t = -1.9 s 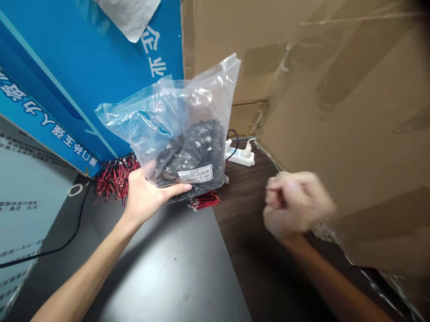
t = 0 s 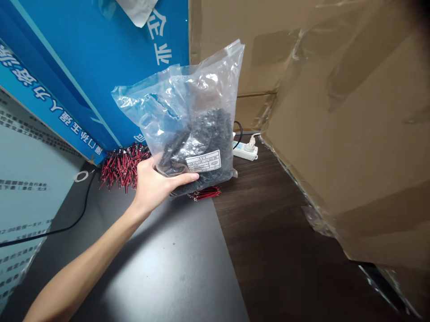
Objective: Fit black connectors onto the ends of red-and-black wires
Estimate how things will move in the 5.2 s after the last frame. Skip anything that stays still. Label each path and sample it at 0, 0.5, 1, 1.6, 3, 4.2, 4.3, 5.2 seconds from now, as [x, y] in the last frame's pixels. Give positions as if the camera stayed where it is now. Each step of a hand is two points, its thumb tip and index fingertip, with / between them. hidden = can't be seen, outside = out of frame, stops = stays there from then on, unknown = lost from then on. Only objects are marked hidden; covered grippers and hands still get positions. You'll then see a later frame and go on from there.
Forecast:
clear plastic bag of black connectors: [190, 128] [213, 141] [272, 146] [267, 162] [247, 160] [237, 159] [238, 160] [235, 164]
left hand: [199, 173]/[183, 161] [220, 184]/[204, 166] [208, 201]/[205, 175] [207, 204]/[210, 199] [206, 166]/[200, 159] [204, 165]/[205, 162] [207, 169]/[208, 160] unknown

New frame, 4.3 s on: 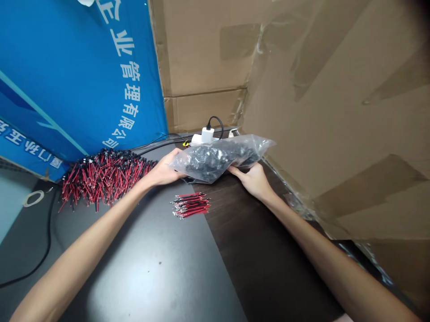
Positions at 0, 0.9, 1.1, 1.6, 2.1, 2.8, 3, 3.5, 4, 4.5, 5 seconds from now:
clear plastic bag of black connectors: [219, 158] [216, 163] [218, 163] [220, 173] stops
right hand: [225, 165]/[228, 161] [217, 183]/[222, 162] [217, 180]/[224, 161] [239, 169]/[234, 158] [238, 159]/[227, 163] [240, 159]/[238, 160] [241, 159]/[239, 160] [242, 159]/[238, 159] [243, 158]/[237, 157] [247, 154]/[243, 155] [233, 172]/[232, 158]

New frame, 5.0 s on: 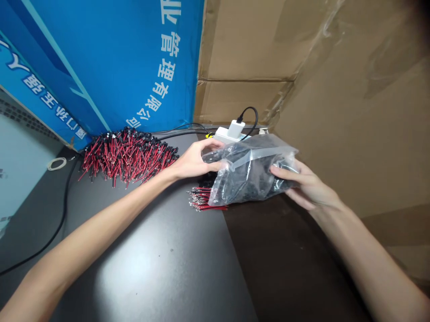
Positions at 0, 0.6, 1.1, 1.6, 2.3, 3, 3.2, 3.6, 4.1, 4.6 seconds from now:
clear plastic bag of black connectors: [252, 169] [252, 168] [253, 169] [253, 169] [254, 171] [252, 170] [250, 169] [251, 168] [253, 167] [254, 156]
left hand: [227, 168]/[226, 152] [222, 169]/[225, 151] [225, 169]/[224, 152] [226, 172]/[226, 153] [227, 176]/[228, 152] [226, 172]/[228, 148] [225, 174]/[228, 149] [225, 172]/[228, 147] [229, 162]/[228, 141] [227, 146]/[236, 121]
right hand: [267, 168]/[265, 154] [265, 166]/[266, 153] [266, 166]/[267, 154] [267, 167]/[269, 153] [267, 167]/[268, 152] [267, 167]/[269, 154] [266, 167]/[268, 153] [267, 166]/[267, 152] [270, 163]/[270, 152] [275, 161]/[275, 153]

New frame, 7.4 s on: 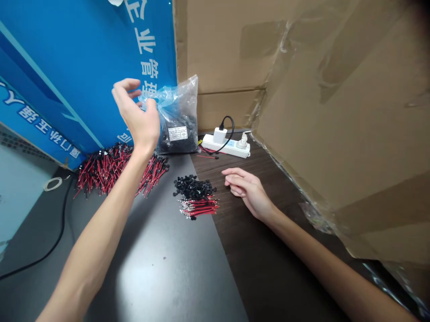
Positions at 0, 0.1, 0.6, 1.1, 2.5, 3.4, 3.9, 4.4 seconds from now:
left hand: [174, 111]/[167, 108] [174, 127]/[175, 123] [175, 190]/[182, 188] [179, 191]/[186, 183] [186, 181]/[187, 181] [185, 180]/[186, 180] [183, 179]/[184, 178] [184, 180]/[187, 176]
right hand: [224, 178]/[222, 174] [221, 175]/[219, 173] [197, 207]/[198, 202] [202, 193]/[200, 192] [195, 195]/[196, 190] [196, 196]/[199, 197] [199, 192]/[201, 195] [200, 187]/[202, 189]

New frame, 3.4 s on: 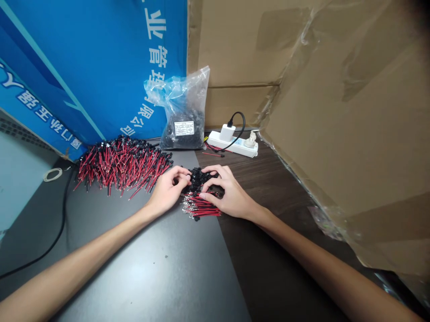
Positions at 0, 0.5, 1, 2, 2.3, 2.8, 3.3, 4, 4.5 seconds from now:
small black connector: [190, 178] [188, 176] [192, 174] [196, 180] [197, 180] [199, 182] stops
left hand: [191, 177]/[191, 176] [188, 175]/[188, 174] [189, 176]/[192, 172] [195, 180]/[198, 178] [195, 181]/[197, 179] [197, 183]/[200, 183] stops
right hand: [201, 194]/[204, 195] [204, 190]/[206, 192] [206, 184]/[208, 186] [207, 181]/[205, 184] [207, 180]/[203, 185] [207, 180]/[203, 182] [208, 180]/[207, 181] stops

